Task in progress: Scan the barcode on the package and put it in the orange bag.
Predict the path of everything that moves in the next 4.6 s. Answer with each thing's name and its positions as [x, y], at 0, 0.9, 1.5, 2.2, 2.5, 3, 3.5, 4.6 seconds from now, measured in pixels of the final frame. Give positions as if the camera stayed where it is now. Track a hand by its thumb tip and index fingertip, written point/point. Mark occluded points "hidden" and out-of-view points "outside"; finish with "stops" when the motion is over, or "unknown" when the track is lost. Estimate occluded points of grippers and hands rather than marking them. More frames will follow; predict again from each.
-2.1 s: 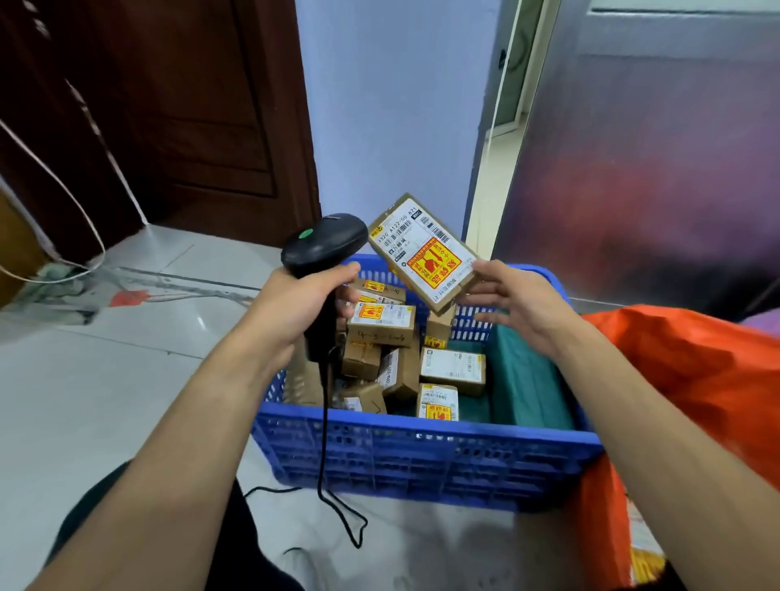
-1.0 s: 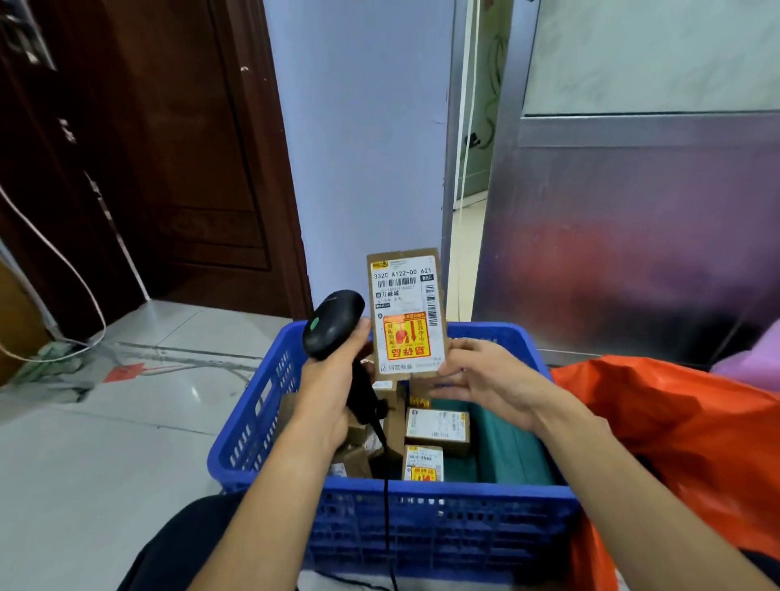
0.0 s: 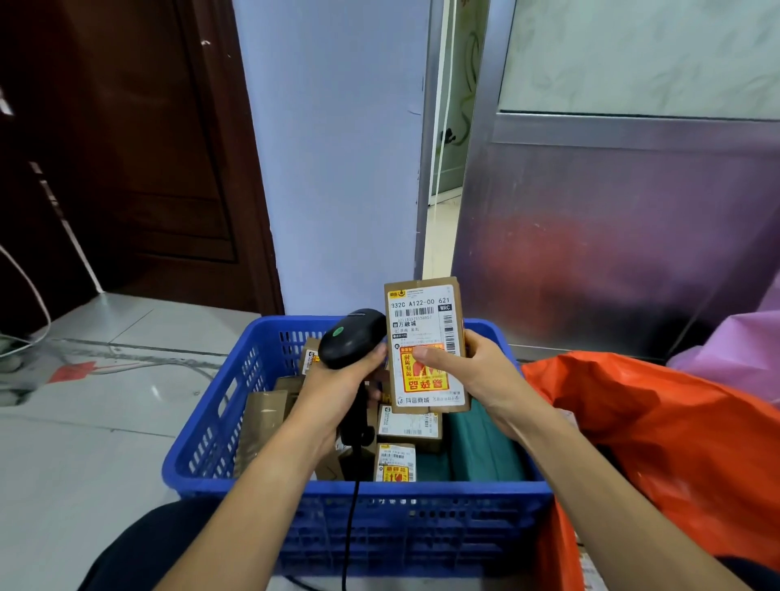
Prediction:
black handheld barcode scanner: [353, 356] [345, 349] [359, 356] [364, 360] [364, 360] [383, 356] [434, 368] [513, 422]
cardboard parcel with fragile stickers: [427, 345] [479, 319] [489, 328] [485, 330] [488, 327] [545, 341] [593, 379] [602, 554]
left hand: [390, 345]/[386, 351] [377, 340]/[382, 352] [400, 353]/[388, 373] [405, 357]/[395, 372] [405, 357]/[402, 362] [423, 354]/[408, 370] [471, 369]/[460, 380] [549, 429]/[531, 442]
right hand: [414, 351]/[420, 336] [469, 322]/[485, 307] [475, 329]/[491, 320] [470, 331]/[485, 321] [477, 328]/[486, 319] [539, 343]/[544, 343] [602, 384]/[595, 378] [627, 543]/[633, 572]

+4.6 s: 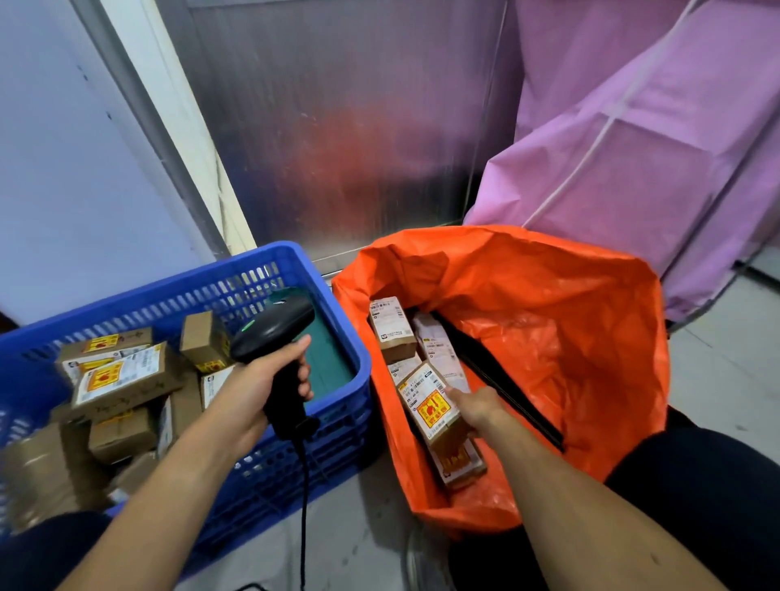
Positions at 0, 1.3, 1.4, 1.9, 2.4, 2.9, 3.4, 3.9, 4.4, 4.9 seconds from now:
black handheld barcode scanner: [275, 349] [252, 350] [236, 351] [91, 375] outside outside outside outside [20, 371] [9, 377]
cardboard parcel with fragile stickers: [431, 406] [413, 384] stops
left hand: [313, 339]/[305, 358] [294, 340]/[286, 358] [279, 340]/[272, 359] [144, 353]/[146, 365] outside outside outside outside/[11, 369] [63, 358]/[73, 365] [53, 362]/[63, 368]
right hand: [444, 389]/[455, 407] [433, 366]/[439, 349] [410, 341]/[418, 328] [315, 313]/[314, 299] [266, 329]/[270, 335] [169, 345]/[175, 356] [209, 352]/[225, 362] [231, 370]/[254, 373] [231, 399]/[256, 398] [221, 421]/[258, 415]

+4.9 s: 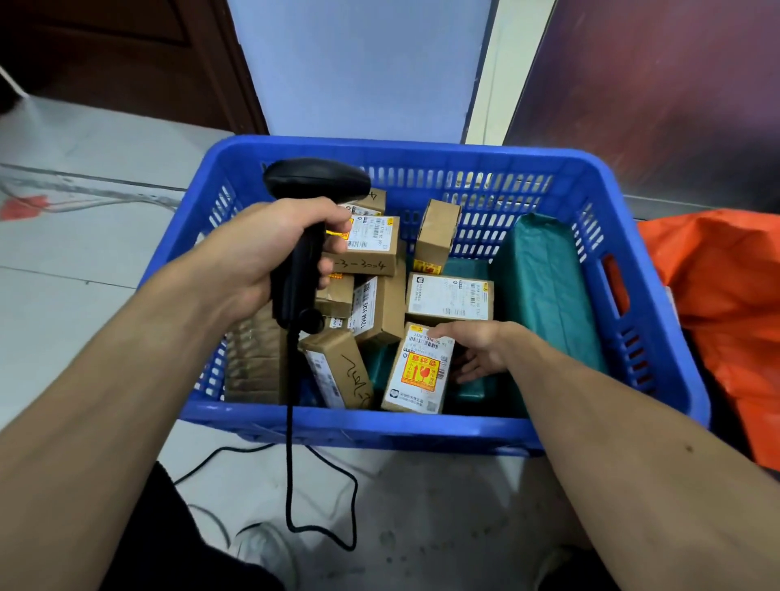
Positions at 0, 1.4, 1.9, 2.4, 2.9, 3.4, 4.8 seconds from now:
black handheld barcode scanner: [310, 212] [298, 200] [238, 173] [300, 283] [400, 368] [416, 357] [427, 400]
cardboard parcel with fragile sticker: [419, 369] [373, 330] [385, 269] [612, 480] outside hidden outside
left hand: [356, 215]/[357, 226] [347, 209]/[346, 220] [299, 170]/[307, 197] [375, 271]/[379, 297] [474, 361]/[465, 362] [502, 349]/[502, 337] [550, 415]/[523, 408]
right hand: [423, 337]/[446, 342] [392, 287]/[400, 302] [435, 204]/[434, 223] [664, 218]/[625, 239] outside/[681, 268] [624, 351]/[636, 329] [651, 291]/[774, 255]

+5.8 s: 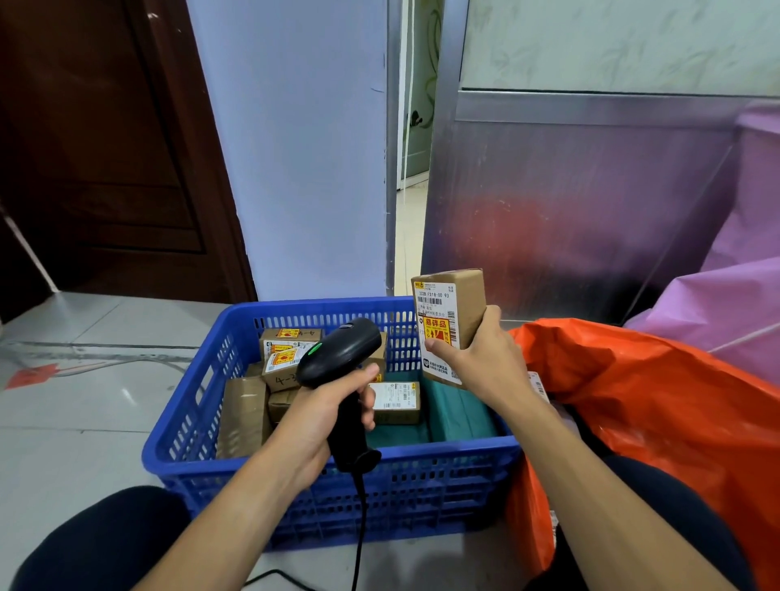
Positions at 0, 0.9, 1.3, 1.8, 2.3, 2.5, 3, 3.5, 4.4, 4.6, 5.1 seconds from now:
black handheld barcode scanner: [341, 373] [343, 375] [345, 376] [347, 379] [363, 370] [389, 370] [461, 394] [475, 394] [483, 395] [484, 395] [478, 378]
cardboard parcel with fragile sticker: [448, 327] [451, 324] [454, 324] [463, 326] [545, 340] [609, 349] [649, 394] [623, 442] [571, 426] [570, 431] [572, 435]
left hand: [382, 369]/[372, 385] [385, 372]/[373, 382] [384, 371]/[373, 388] [386, 373]/[375, 390] [402, 364]/[395, 377] [429, 368]/[417, 380] [493, 404]/[485, 411] [498, 400]/[496, 411] [503, 401]/[501, 417] [504, 402]/[502, 416] [497, 388]/[496, 395]
right hand: [426, 339]/[470, 318] [426, 337]/[470, 318] [428, 336]/[473, 317] [439, 339]/[482, 322] [525, 341]/[548, 334] [593, 347]/[611, 344] [655, 381]/[639, 399] [621, 443]/[632, 462] [591, 447]/[589, 452] [595, 449]/[588, 456] [608, 383]/[598, 387]

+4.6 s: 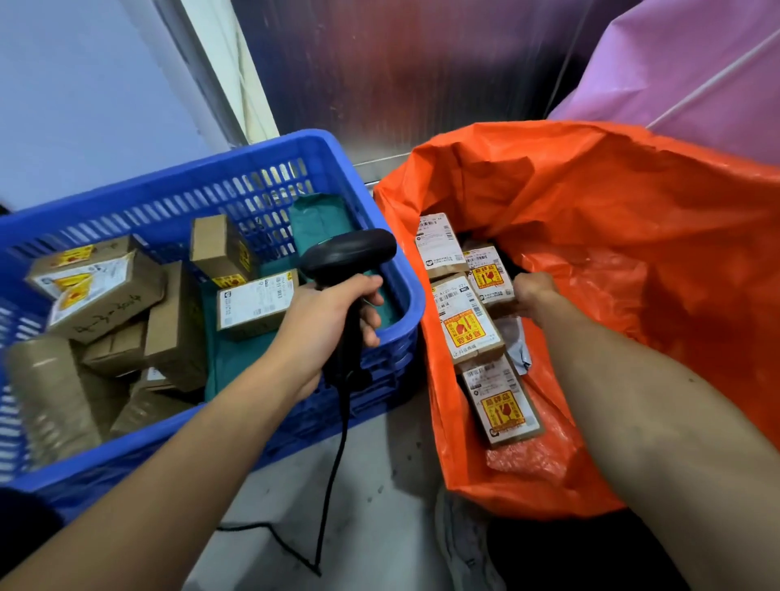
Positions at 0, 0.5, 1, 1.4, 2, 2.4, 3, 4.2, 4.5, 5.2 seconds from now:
black handheld barcode scanner: [346, 280] [308, 265] outside outside outside outside outside outside outside outside
cardboard parcel with fragile sticker: [487, 277] [477, 299] [477, 299] [477, 299] hidden hidden hidden hidden hidden hidden
cardboard parcel with stickers and handwriting: [222, 250] [222, 250] [222, 250] [222, 250] [222, 250] [222, 250] [218, 246] [137, 177] [142, 185] [87, 194]
left hand: [377, 281]/[378, 302] [345, 272]/[342, 285] [80, 216]/[77, 235] outside outside outside outside outside outside outside
right hand: [517, 286]/[511, 294] [526, 207]/[513, 217] [446, 5]/[421, 43] [262, 139]/[263, 170] [178, 217]/[199, 239] [196, 255]/[214, 249] [205, 282]/[190, 254] [123, 131]/[113, 123] [163, 150]/[104, 107] [75, 185]/[61, 143]

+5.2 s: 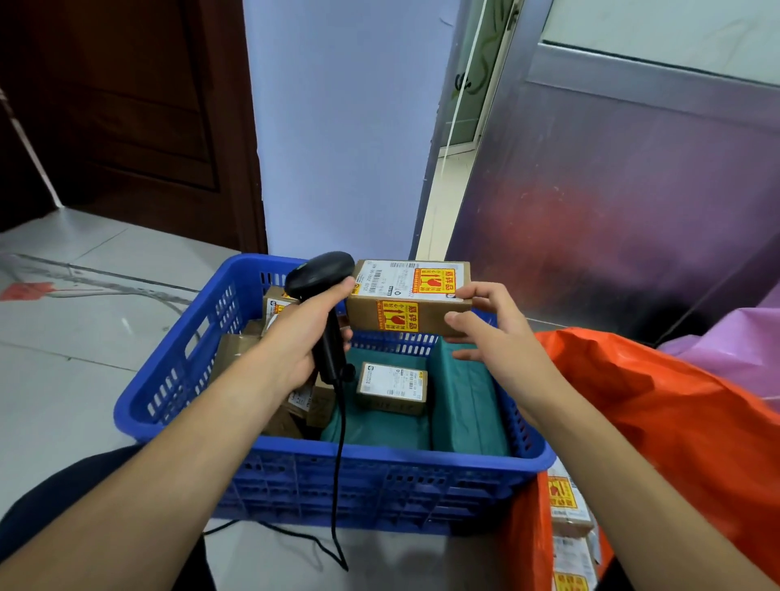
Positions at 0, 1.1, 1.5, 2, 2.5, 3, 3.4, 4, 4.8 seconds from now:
black handheld barcode scanner: [322, 296] [336, 284] [330, 278] [322, 281] [339, 280] [348, 287] [351, 290] [343, 287] [367, 288]
cardboard parcel with stickers and handwriting: [408, 297] [401, 340] [389, 341] [458, 310] [475, 303] [501, 288] [504, 289] [501, 289] [534, 306]
left hand: [357, 279]/[359, 293] [380, 274]/[376, 290] [363, 263]/[374, 284] [340, 280]/[345, 289] [365, 288]/[356, 297] [373, 302]/[360, 312] [374, 307]/[362, 319] [367, 303]/[362, 311] [394, 301]/[385, 311]
right hand: [452, 311]/[456, 291] [382, 361]/[405, 331] [380, 367]/[390, 336] [437, 326]/[456, 311] [453, 318]/[496, 308] [478, 295]/[521, 295] [480, 297]/[524, 295] [476, 298]/[522, 295] [513, 318]/[556, 313]

